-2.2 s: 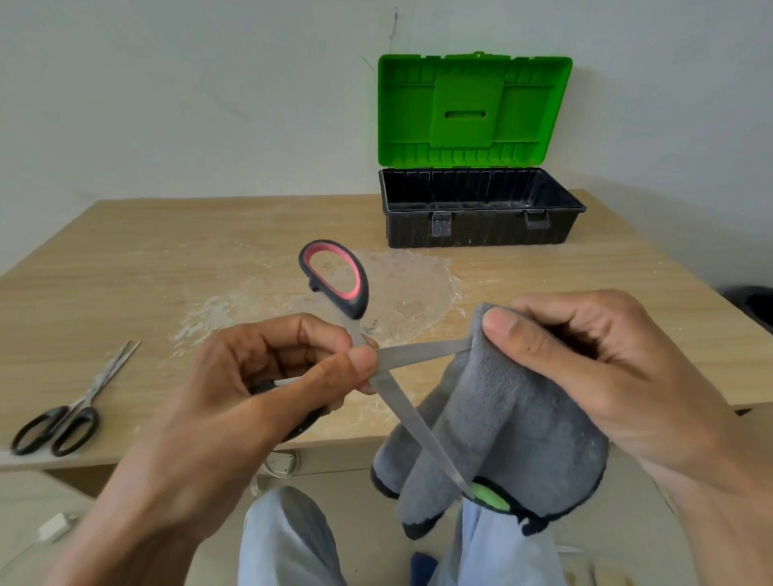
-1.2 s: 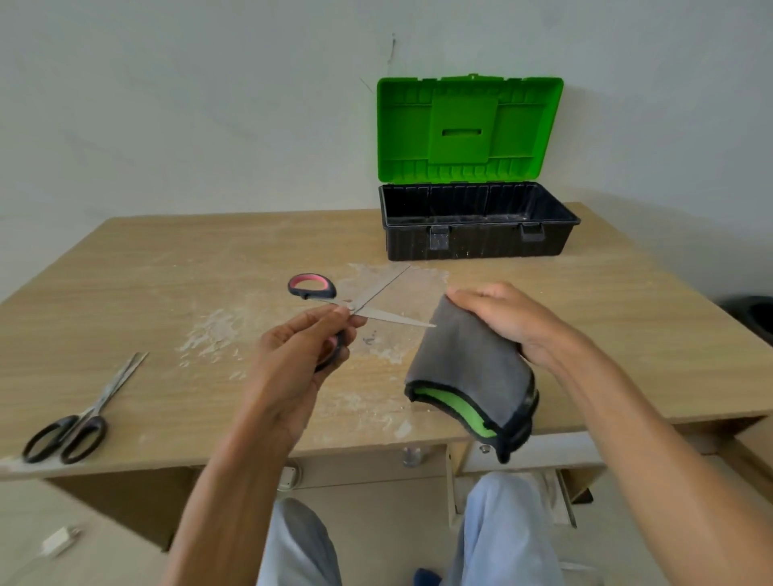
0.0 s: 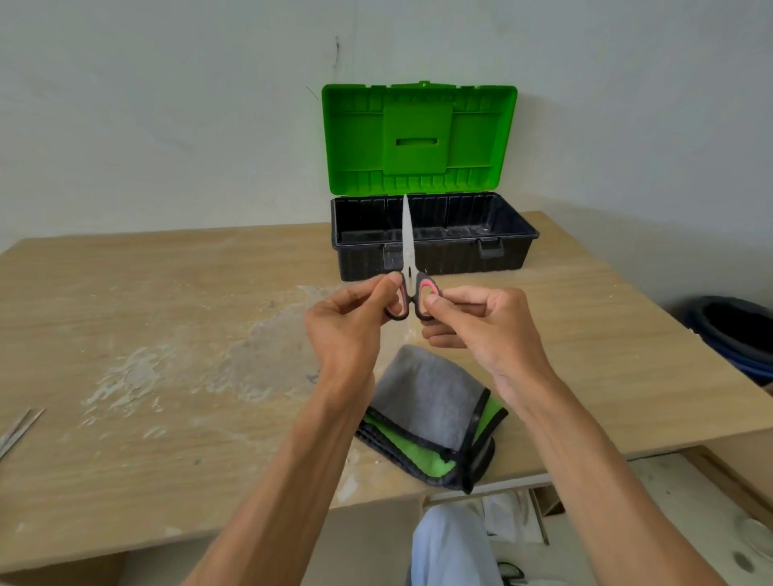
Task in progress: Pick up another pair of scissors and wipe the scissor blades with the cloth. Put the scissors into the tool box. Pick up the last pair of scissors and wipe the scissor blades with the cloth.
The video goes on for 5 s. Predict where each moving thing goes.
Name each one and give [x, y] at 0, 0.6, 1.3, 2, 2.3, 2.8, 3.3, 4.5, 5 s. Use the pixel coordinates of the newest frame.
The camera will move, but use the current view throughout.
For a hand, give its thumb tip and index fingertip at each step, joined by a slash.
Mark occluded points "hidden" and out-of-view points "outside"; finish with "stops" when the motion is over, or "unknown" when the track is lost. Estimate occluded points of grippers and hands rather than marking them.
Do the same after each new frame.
scissors with pink and black handles: [411, 273] [423, 221] [369, 240] hidden hidden hidden hidden hidden hidden
scissors with black handles: [12, 436] [12, 436] [12, 436] [12, 436] [12, 436] [12, 436] [42, 447] [336, 421] [262, 445]
left hand: [396, 280]/[397, 288] [365, 210]/[370, 213] [342, 230]/[327, 214] [342, 232]/[330, 227] [313, 250]/[307, 247] [62, 415]/[74, 391] outside [293, 431]/[314, 428] [236, 460]/[247, 443]
right hand: [427, 296]/[426, 296] [429, 216]/[426, 223] [374, 242]/[375, 249] [375, 226]/[390, 249] [362, 245]/[373, 253] [104, 426]/[118, 391] outside [331, 470]/[317, 467] [345, 381]/[402, 362]

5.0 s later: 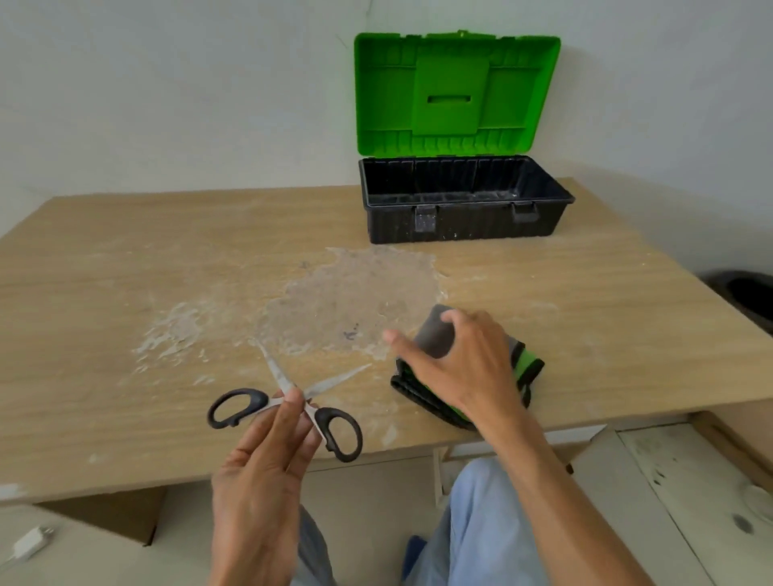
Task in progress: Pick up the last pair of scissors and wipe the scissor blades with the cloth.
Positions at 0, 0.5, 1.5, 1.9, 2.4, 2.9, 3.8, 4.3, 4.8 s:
scissors with black handles: [300, 399] [336, 382] [367, 369] [391, 399] [404, 401] [387, 399] [373, 374] [361, 375] [360, 390]
grey and green cloth: [465, 369] [445, 375] [409, 442] [463, 493] [454, 444] [489, 483] [472, 486] [470, 490] [460, 490]
left hand: [298, 403]/[302, 390] [325, 381]/[335, 383] [363, 393]/[373, 402] [387, 419]/[391, 409] [401, 433]/[397, 426] [382, 429]/[383, 428] [359, 390]/[362, 405] [345, 394]/[347, 412] [352, 407]/[341, 427]
right hand: [390, 336]/[439, 322] [444, 311]/[453, 327] [424, 386]/[402, 335] [429, 408]/[424, 432] [431, 414]/[421, 428] [445, 418]/[451, 444] [428, 381]/[463, 431] [419, 404]/[453, 449] [421, 391]/[436, 452]

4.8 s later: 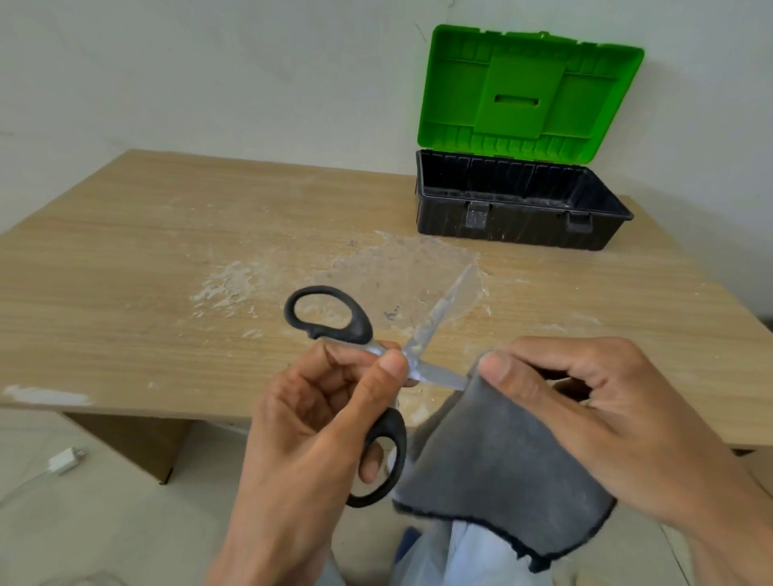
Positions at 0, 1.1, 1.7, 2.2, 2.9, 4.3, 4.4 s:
scissors with black handles: [408, 360] [427, 358] [412, 363] [422, 358] [401, 358] [423, 352] [437, 352]
grey and green cloth: [501, 465] [477, 453] [492, 470] [495, 467] [485, 468] [520, 439] [498, 431]
left hand: [425, 360]/[408, 379] [424, 366]/[421, 382] [414, 362]/[406, 378] [448, 354]/[415, 376] [398, 351]/[390, 373] [435, 354]/[421, 371] [445, 360]/[434, 375]
right hand: [490, 357]/[489, 422] [455, 371]/[456, 416] [481, 376]/[469, 418] [496, 367]/[486, 421] [479, 379]/[491, 433] [511, 339]/[474, 360] [479, 347]/[449, 379]

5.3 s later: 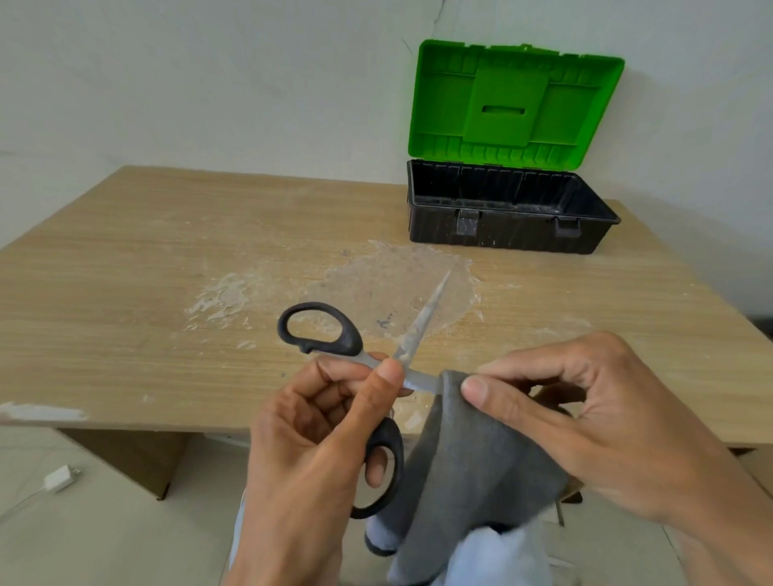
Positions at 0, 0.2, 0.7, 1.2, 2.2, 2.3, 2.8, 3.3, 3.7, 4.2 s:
scissors with black handles: [397, 365] [416, 361] [406, 361] [438, 369] [423, 368] [409, 367] [391, 367] [358, 348] [393, 358] [394, 363]
grey and green cloth: [471, 465] [488, 459] [487, 499] [486, 488] [476, 474] [474, 486] [471, 471] [534, 482] [528, 483] [531, 462]
left hand: [404, 369]/[397, 385] [431, 366]/[418, 381] [415, 366]/[403, 383] [452, 375]/[422, 390] [443, 378]/[418, 387] [420, 371]/[402, 391] [395, 364]/[383, 385] [354, 340]/[352, 368] [394, 351]/[382, 371] [399, 360]/[379, 380]
right hand: [472, 384]/[445, 401] [480, 351]/[456, 385] [448, 381]/[467, 444] [447, 389]/[476, 447] [463, 394]/[429, 394] [468, 403]/[440, 409] [471, 392]/[463, 449] [563, 387]/[515, 401] [535, 397]/[523, 440] [538, 391]/[559, 450]

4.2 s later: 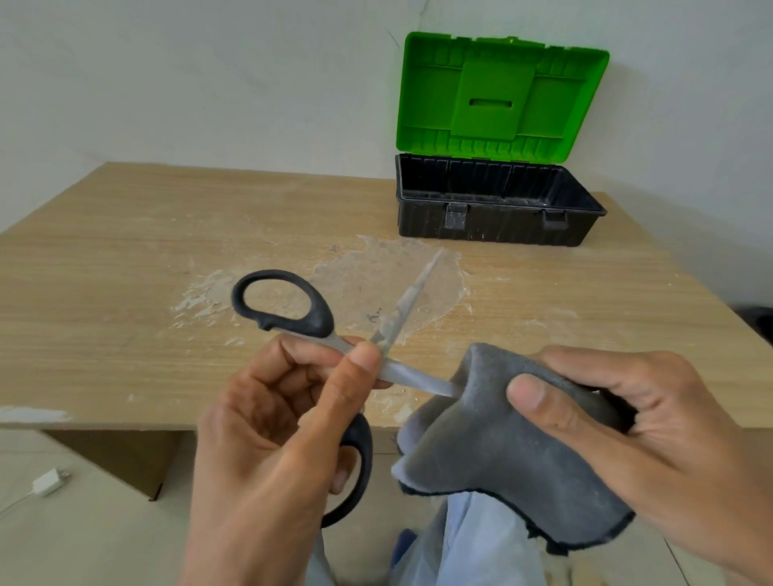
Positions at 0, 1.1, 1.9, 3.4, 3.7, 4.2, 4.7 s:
scissors with black handles: [374, 354] [391, 364] [397, 390] [432, 434] [436, 431] [434, 441] [421, 442]
grey and green cloth: [513, 449] [470, 481] [543, 424] [530, 491] [500, 490] [515, 509] [521, 508]
left hand: [378, 351]/[361, 372] [399, 371]/[386, 380] [424, 410]/[422, 386] [449, 467]/[444, 428] [446, 453]/[444, 421] [440, 452]/[445, 429] [440, 462]/[430, 438]
right hand: [519, 379]/[542, 437] [463, 408]/[502, 476] [560, 343]/[531, 371] [480, 416]/[509, 462] [452, 422]/[467, 459] [478, 425]/[495, 469] [501, 421]/[505, 462]

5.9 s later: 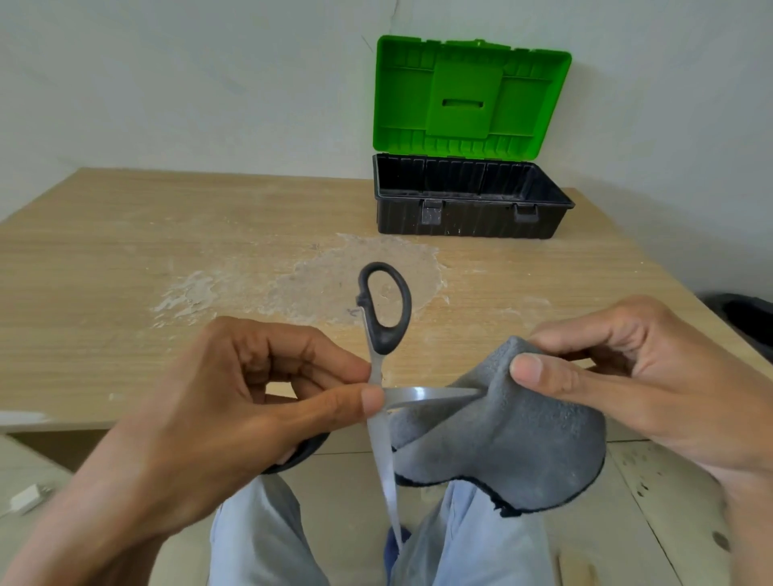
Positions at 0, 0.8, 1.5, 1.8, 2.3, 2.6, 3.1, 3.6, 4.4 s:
scissors with black handles: [379, 396] [383, 402] [384, 389] [388, 391] [388, 382] [390, 381] [394, 345] [397, 365] [389, 379]
grey and green cloth: [513, 435] [499, 447] [474, 455] [485, 469] [483, 454] [476, 451] [483, 431] [487, 444] [488, 493]
left hand: [397, 411]/[386, 394] [403, 416]/[400, 401] [393, 404]/[395, 389] [394, 404]/[397, 384] [363, 265]/[402, 359] [408, 319]/[394, 369] [422, 372]/[318, 283] [408, 383]/[404, 401] [405, 388]/[414, 393]
right hand: [523, 357]/[496, 377] [478, 382]/[448, 383] [444, 370]/[455, 415] [453, 378]/[446, 412] [466, 381]/[442, 381] [460, 392]/[437, 375] [470, 378]/[456, 341] [479, 381]/[452, 356] [450, 399]/[421, 412]

